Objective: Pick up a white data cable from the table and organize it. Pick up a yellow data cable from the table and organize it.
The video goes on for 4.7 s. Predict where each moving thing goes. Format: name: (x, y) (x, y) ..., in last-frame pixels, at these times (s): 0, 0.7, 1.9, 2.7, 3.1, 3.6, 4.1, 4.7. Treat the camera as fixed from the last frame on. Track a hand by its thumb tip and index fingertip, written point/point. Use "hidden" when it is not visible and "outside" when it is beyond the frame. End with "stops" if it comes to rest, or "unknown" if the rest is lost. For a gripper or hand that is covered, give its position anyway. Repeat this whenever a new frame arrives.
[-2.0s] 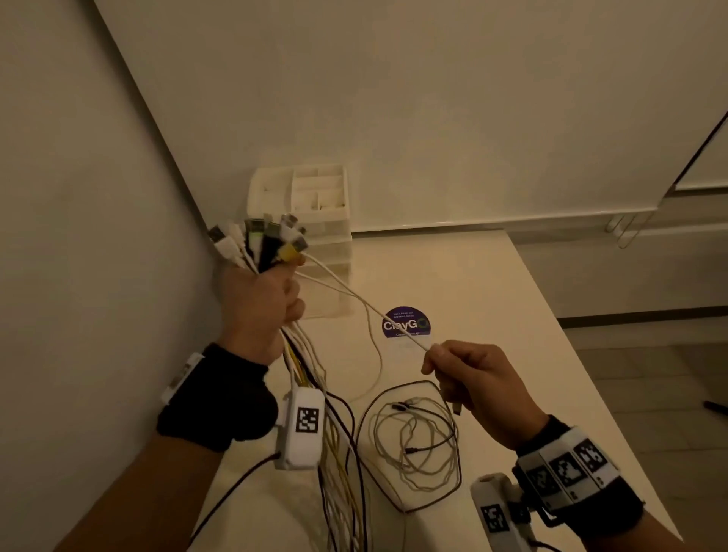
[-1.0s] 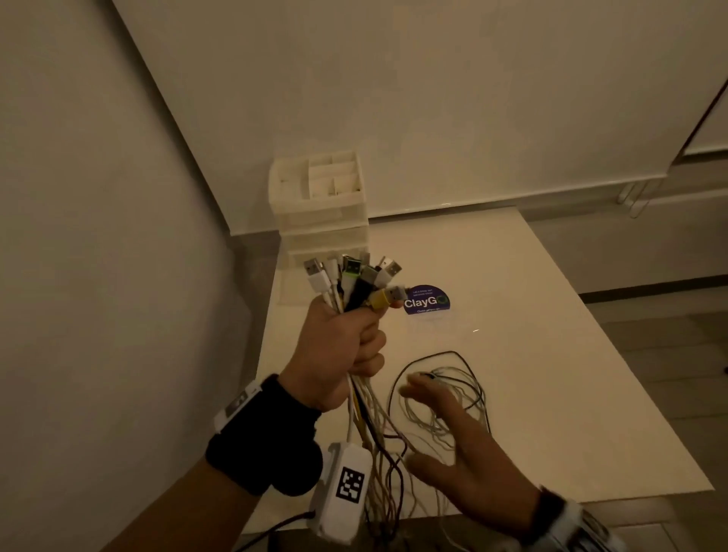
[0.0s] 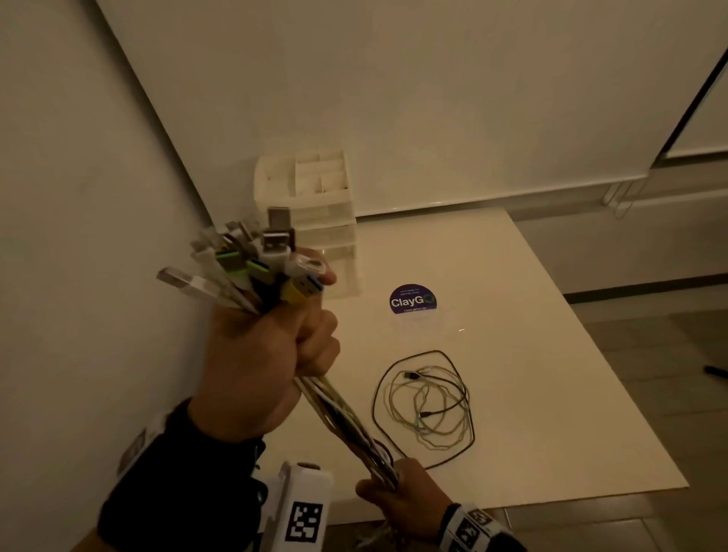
bundle of data cables: (273, 305) (322, 289) (357, 277) (361, 278) (348, 265) (356, 276) (389, 268) (390, 265)
black data cable: (423, 407) (429, 401) (460, 315) (386, 301) (386, 315) (435, 335) (467, 332) (476, 316)
left hand: (330, 281)/(336, 291) (343, 260)/(362, 254) (387, 266)/(396, 274) (398, 264)/(403, 285) (376, 252)/(378, 280) (388, 269)/(399, 269) (406, 267)/(423, 272) (411, 261)/(434, 244)
right hand: (353, 484)/(386, 505) (464, 363)/(454, 364) (463, 275)/(444, 256) (373, 315)/(385, 353) (395, 388)/(404, 395) (451, 333)/(486, 362) (450, 260)/(441, 292) (448, 260)/(469, 289)

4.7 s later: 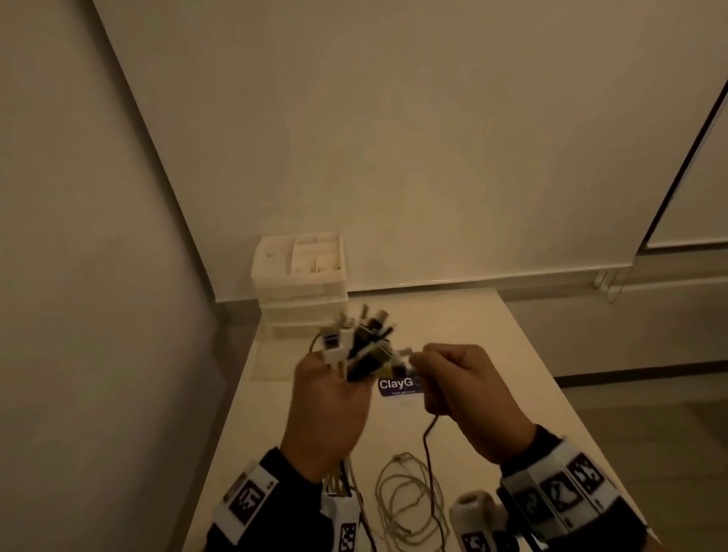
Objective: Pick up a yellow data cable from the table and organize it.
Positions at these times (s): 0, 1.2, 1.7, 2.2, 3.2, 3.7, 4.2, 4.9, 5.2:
bundle of data cables: (357, 364) (271, 349) (259, 364) (283, 394) (288, 371) (298, 374) (325, 366) (354, 378) (309, 358)
black data cable: (430, 430) (365, 371) (375, 500) (338, 538) (365, 511) hidden hidden hidden hidden
off-white data cable: (409, 501) (409, 501) (409, 501) (409, 501) (409, 501) (409, 501) (410, 434) (378, 478) (366, 427)
left hand: (380, 358)/(398, 346) (297, 345)/(293, 352) (281, 351)/(266, 371) (315, 380)/(296, 411) (324, 348)/(331, 353) (327, 358)/(338, 359) (345, 351)/(362, 365) (371, 367)/(387, 371) (335, 341)/(343, 352)
right hand: (416, 359)/(435, 392) (428, 419)/(442, 454) unknown

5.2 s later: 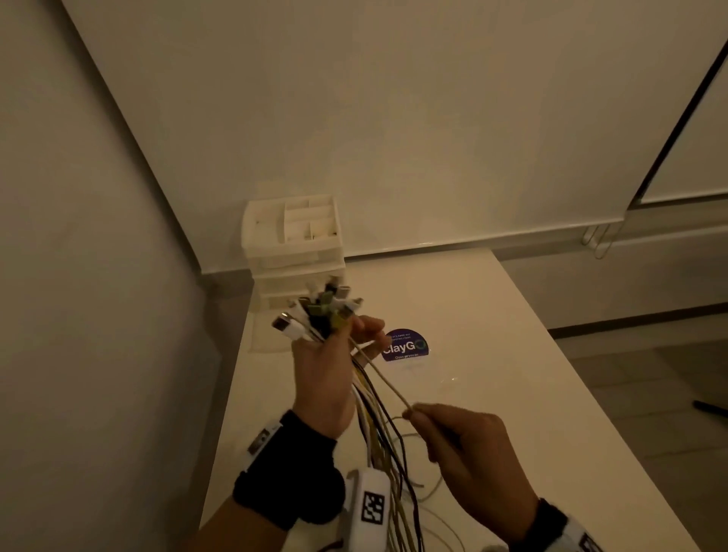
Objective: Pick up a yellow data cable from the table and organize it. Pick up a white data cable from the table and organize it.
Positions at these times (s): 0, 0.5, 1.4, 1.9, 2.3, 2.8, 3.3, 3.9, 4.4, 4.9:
bundle of data cables: (328, 336) (408, 366) (309, 322) (370, 346) (303, 338) (329, 358) (296, 336) (401, 416) (341, 393) (386, 415)
off-white data cable: (404, 407) (442, 444) (452, 373) (440, 422) (425, 399) (409, 411) (402, 436) (473, 495) outside outside
left hand: (354, 316)/(365, 327) (429, 360)/(452, 360) (324, 300)/(325, 296) (376, 339)/(396, 338) (325, 323)/(326, 334) (350, 352)/(358, 370) (314, 322)/(325, 338) (402, 407)/(433, 401) (362, 380)/(381, 404) (418, 403)/(417, 436)
right hand: (412, 414)/(399, 419) (445, 344)/(449, 381) (461, 385)/(475, 420) (441, 362)/(434, 392) (465, 406)/(474, 445) (461, 466)/(456, 491) outside (487, 497)/(474, 534) unknown

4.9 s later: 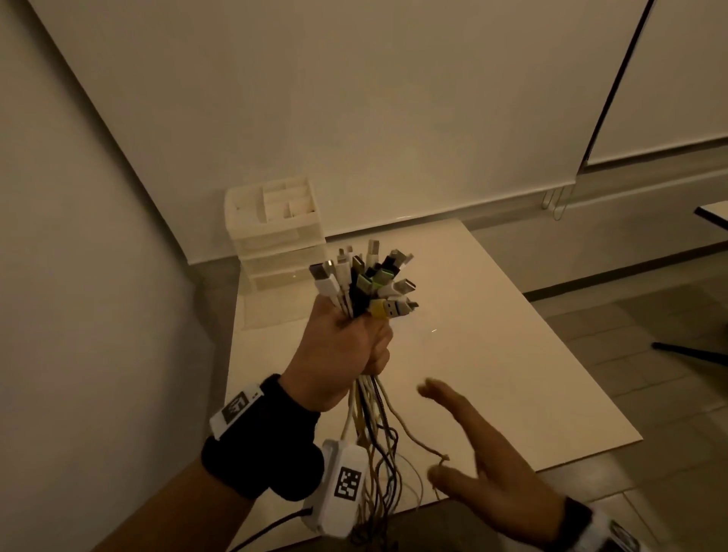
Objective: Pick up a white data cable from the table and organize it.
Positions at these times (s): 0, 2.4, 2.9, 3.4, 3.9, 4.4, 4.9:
bundle of data cables: (362, 313) hidden hidden (388, 328) (361, 293) (317, 235) (292, 241)

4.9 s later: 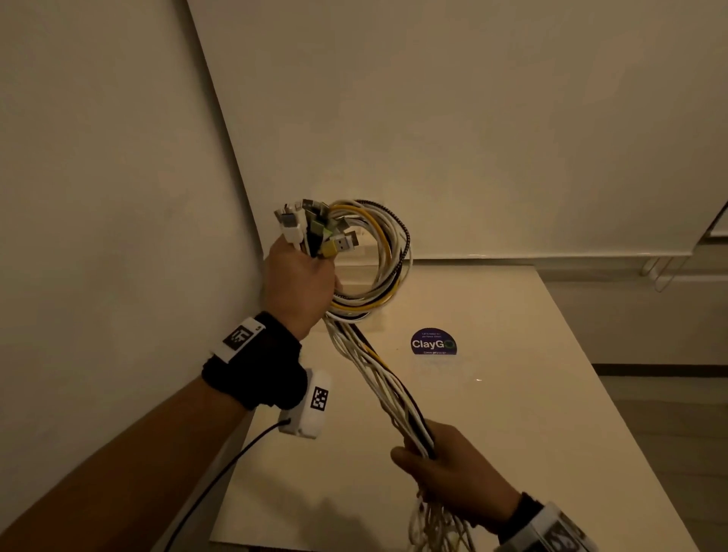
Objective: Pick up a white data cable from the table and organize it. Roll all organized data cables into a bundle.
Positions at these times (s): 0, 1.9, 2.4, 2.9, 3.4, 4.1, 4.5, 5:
bundle of data cables: (353, 264) (431, 422) (448, 409) (412, 342) (416, 312) (349, 273) (355, 296) (347, 347)
left hand: (321, 254)/(330, 252) (442, 384)/(447, 370) (454, 376)/(450, 367) (400, 325)/(407, 323) (403, 300)/(405, 292) (346, 270)/(339, 254) (349, 293)/(344, 277) (332, 336)/(333, 324)
right hand: (395, 452)/(407, 457) (410, 359)/(402, 312) (435, 356)/(423, 339) (461, 402)/(427, 339) (411, 390)/(387, 344) (390, 386)/(414, 363) (398, 350)/(370, 352) (418, 351)/(415, 360)

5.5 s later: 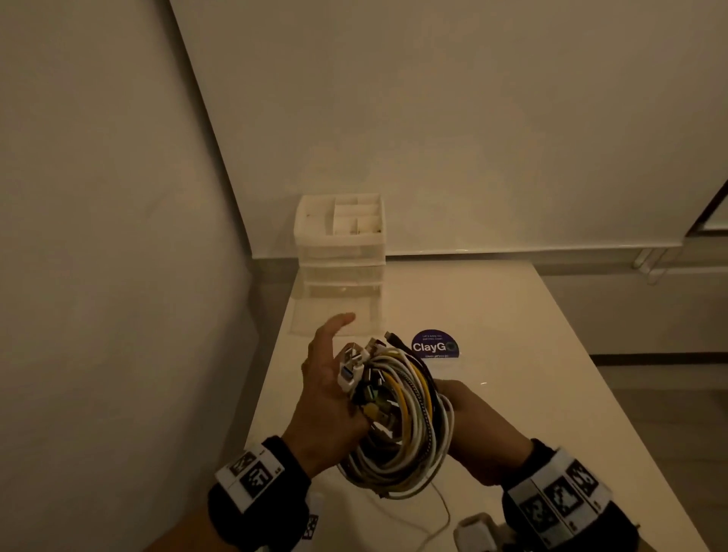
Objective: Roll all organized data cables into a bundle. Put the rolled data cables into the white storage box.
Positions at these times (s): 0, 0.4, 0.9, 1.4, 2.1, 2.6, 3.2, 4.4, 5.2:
bundle of data cables: (396, 419) (411, 430) (409, 428) (419, 425) (381, 316) (361, 355) (386, 425) (408, 407) (399, 425)
left hand: (393, 394)/(374, 328) (424, 401)/(412, 320) (420, 416)/(429, 347) (423, 391)/(417, 380) (376, 311)/(382, 300) (351, 344)/(365, 337) (379, 400)/(383, 399) (385, 402)/(384, 391) (385, 409)/(383, 411)
right hand: (399, 415)/(386, 405) (410, 426)/(389, 422) (412, 423)/(390, 424) (435, 407)/(430, 413) (444, 435)/(436, 452) (436, 371)/(431, 351) (404, 395)/(398, 409) (482, 345)/(409, 376) (414, 364)/(400, 390)

